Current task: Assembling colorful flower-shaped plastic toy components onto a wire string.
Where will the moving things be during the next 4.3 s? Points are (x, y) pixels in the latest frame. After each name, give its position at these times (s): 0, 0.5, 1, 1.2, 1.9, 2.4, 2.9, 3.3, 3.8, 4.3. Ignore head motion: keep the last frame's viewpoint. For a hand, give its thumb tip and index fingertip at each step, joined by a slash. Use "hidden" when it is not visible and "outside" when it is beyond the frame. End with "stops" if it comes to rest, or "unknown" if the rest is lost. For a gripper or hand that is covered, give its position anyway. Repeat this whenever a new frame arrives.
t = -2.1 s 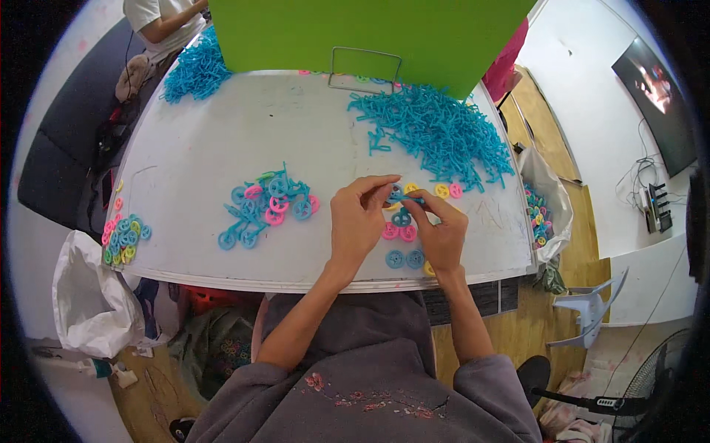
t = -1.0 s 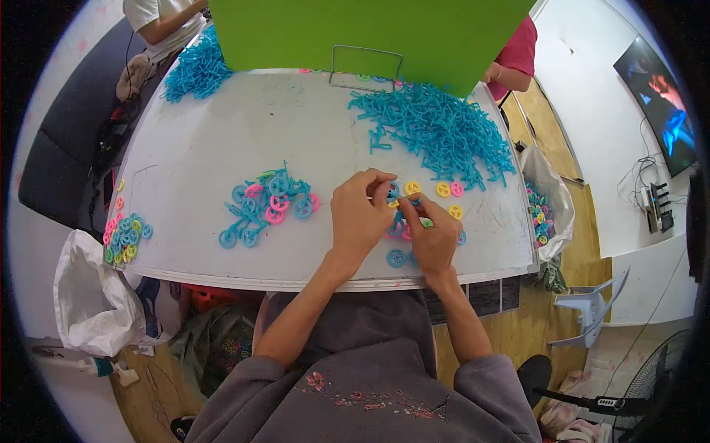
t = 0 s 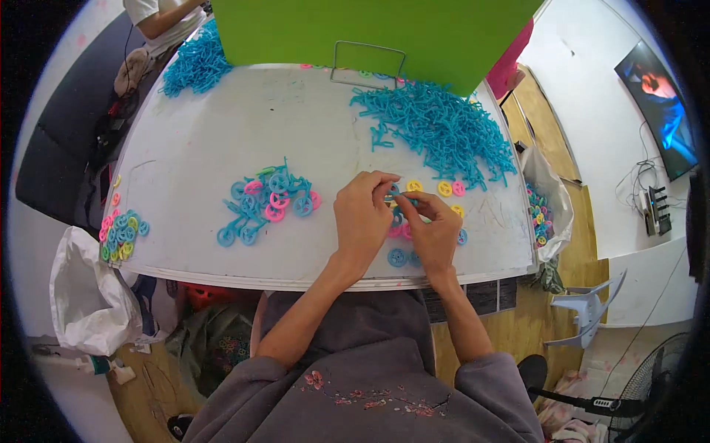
teal toy bicycle with blue wheels: (396, 205) (378, 208) (307, 206) stops
teal plastic bicycle frame: (380, 137) (380, 137) (378, 137) (378, 133) (443, 189) (421, 217) (415, 218) (411, 210) (406, 207) (412, 206)
pink plastic wheel: (392, 230) (392, 230) (392, 230) (392, 230) (392, 230) (387, 207) stops
left hand: (382, 184)/(392, 178) (372, 191)/(380, 175) (297, 173)/(305, 157) (325, 171)/(330, 153) (388, 211)/(389, 191) (387, 203)/(383, 203) (386, 204)/(383, 205) (383, 204)/(392, 191) (373, 202)/(387, 191) (375, 200)/(385, 191)
right hand: (404, 200)/(406, 194) (393, 210)/(389, 198) (383, 148)/(380, 134) (384, 146)/(383, 134) (438, 190)/(433, 189) (416, 222)/(412, 210) (406, 223)/(405, 213) (399, 213)/(404, 203) (400, 204)/(395, 200) (400, 205)/(405, 196)

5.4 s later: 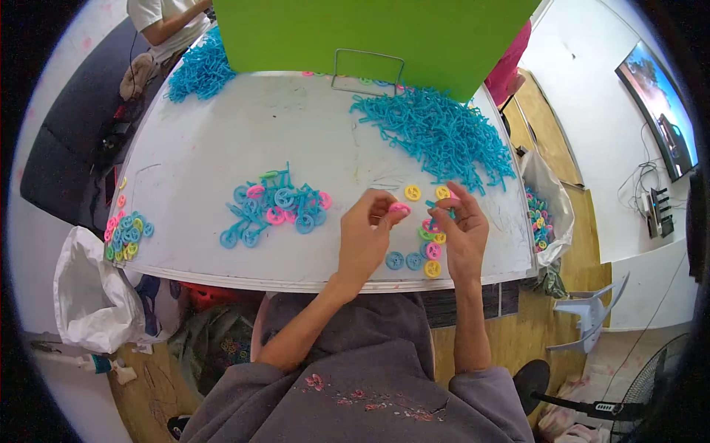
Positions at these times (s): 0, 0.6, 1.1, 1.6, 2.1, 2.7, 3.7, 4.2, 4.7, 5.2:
teal plastic bicycle frame: (437, 208) (415, 216) (412, 207) (404, 212) (398, 209) (400, 209) (290, 205) stops
pink plastic wheel: hidden hidden (406, 230) (400, 232) (393, 233) (389, 229) (292, 222) stops
pink plastic wheel: (399, 209) (390, 208) (396, 204) (389, 205) (384, 200) (386, 199) (278, 192) stops
teal plastic bicycle frame: hidden hidden hidden hidden hidden hidden (451, 162) (430, 197) (426, 219) (433, 222)
left hand: (406, 216)/(397, 207) (397, 211)/(394, 206) (387, 207)/(395, 195) (384, 201)/(388, 194) (377, 197)/(381, 189) (380, 199)/(381, 189) (352, 193)/(355, 172) (407, 205)/(415, 190) (406, 212)/(414, 206) (410, 227)/(411, 216)
right hand: (439, 208)/(448, 183) (407, 223)/(410, 210) (405, 210)/(403, 207) (405, 208)/(403, 204) (397, 206)/(397, 202) (395, 206)/(396, 202) (444, 163)/(450, 153) (452, 187)/(436, 173) (440, 216)/(429, 210) (423, 230)/(422, 218)

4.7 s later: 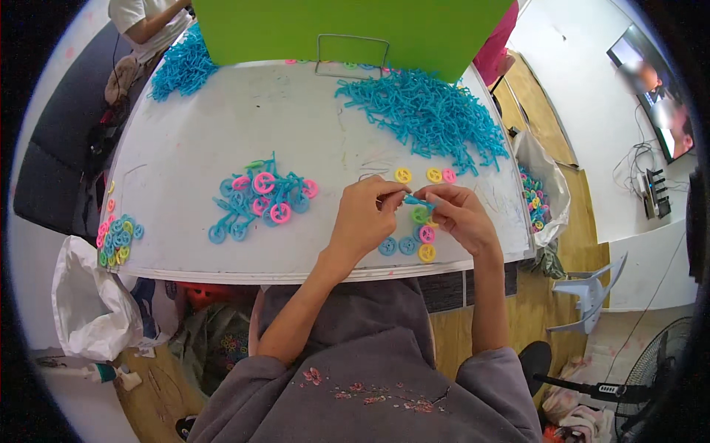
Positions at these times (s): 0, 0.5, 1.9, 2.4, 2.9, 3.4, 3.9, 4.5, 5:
teal plastic bicycle frame: (418, 202) (425, 204) (399, 218) (397, 214) (394, 212) (392, 198) (383, 196) (378, 193) (385, 197)
blue plastic wheel: (387, 246) (387, 246) (374, 211) (371, 205) (370, 206) (372, 205) (367, 197) stops
left hand: (397, 195)/(405, 189) (403, 210)/(403, 199) (373, 208)/(368, 205) (374, 201)/(366, 201) (365, 202)/(359, 202) (367, 198)/(369, 198) (354, 189)/(360, 189) (349, 192)/(351, 189) (354, 193)/(357, 188)
right hand: (432, 198)/(421, 192) (416, 212)/(414, 201) (397, 222)/(397, 215) (390, 221)/(394, 212) (389, 219)/(391, 213) (388, 204)/(392, 202) (387, 192)/(380, 199) (378, 189)/(372, 196) (375, 201)/(381, 200)

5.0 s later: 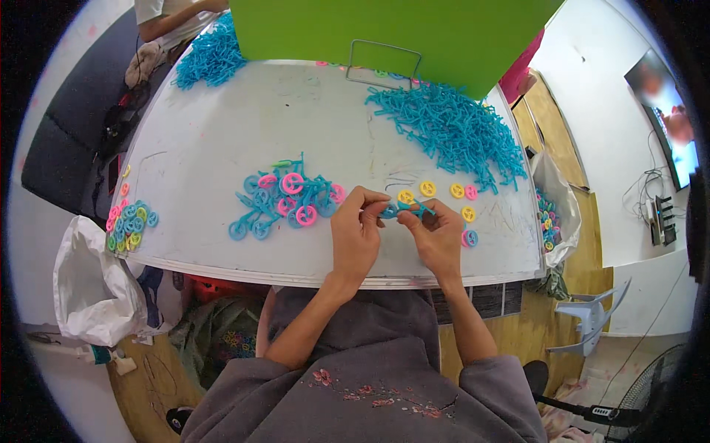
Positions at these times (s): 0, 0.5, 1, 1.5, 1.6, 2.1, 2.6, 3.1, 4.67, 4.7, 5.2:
teal plastic bicycle frame: (410, 209) (452, 213) (495, 230) (473, 223) (462, 221) (447, 205) (440, 212) (431, 210) (335, 180) (334, 178) (329, 180)
blue plastic wheel: (389, 212) hidden hidden hidden hidden (460, 218) (442, 223) (425, 229) (335, 194) stops
blue plastic wheel: hidden hidden hidden (445, 204) (440, 208) (421, 196) (417, 203) (418, 203) hidden hidden hidden
teal plastic bicycle frame: hidden hidden hidden hidden hidden hidden hidden hidden (492, 184) (490, 184) (493, 204)
left hand: (381, 203)/(384, 199) (427, 235)/(433, 227) (457, 228)/(455, 213) (442, 199)/(442, 201) (436, 202)/(443, 207) (418, 190)/(420, 193) (416, 201)/(414, 202) (411, 197)/(419, 190) (324, 177)/(326, 167) (322, 175)/(324, 165) (357, 183)/(364, 163)
right hand: (400, 212)/(405, 211) (454, 217)/(453, 198) (504, 224)/(489, 219) (469, 218)/(469, 215) (455, 218)/(456, 213) (441, 212)/(442, 200) (431, 214)/(432, 206) (431, 209)/(435, 201) (487, 187)/(490, 175) (492, 185)/(496, 172) (510, 167)/(507, 162)

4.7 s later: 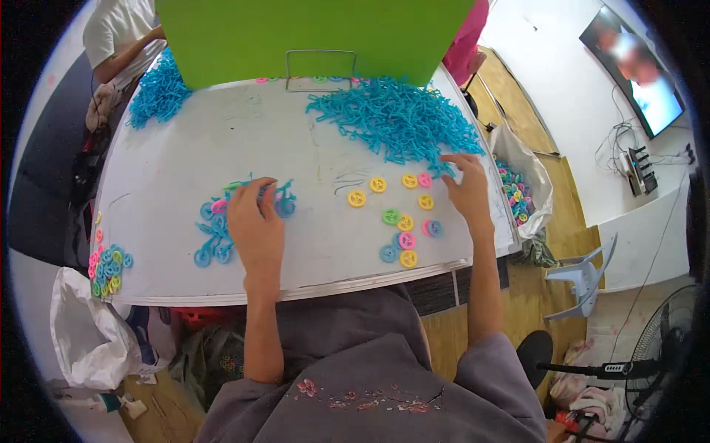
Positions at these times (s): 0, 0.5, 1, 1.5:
teal plastic bicycle frame: hidden (462, 143) (415, 194) (441, 209)
teal plastic bicycle frame: (440, 168) (447, 188) stops
left hand: (270, 192)/(270, 181) (301, 193)/(303, 172) (391, 197)/(392, 181) (400, 231)/(397, 221)
right hand: (447, 169)/(449, 155) (462, 147)/(459, 143) (414, 196)/(407, 190) (433, 212)/(435, 205)

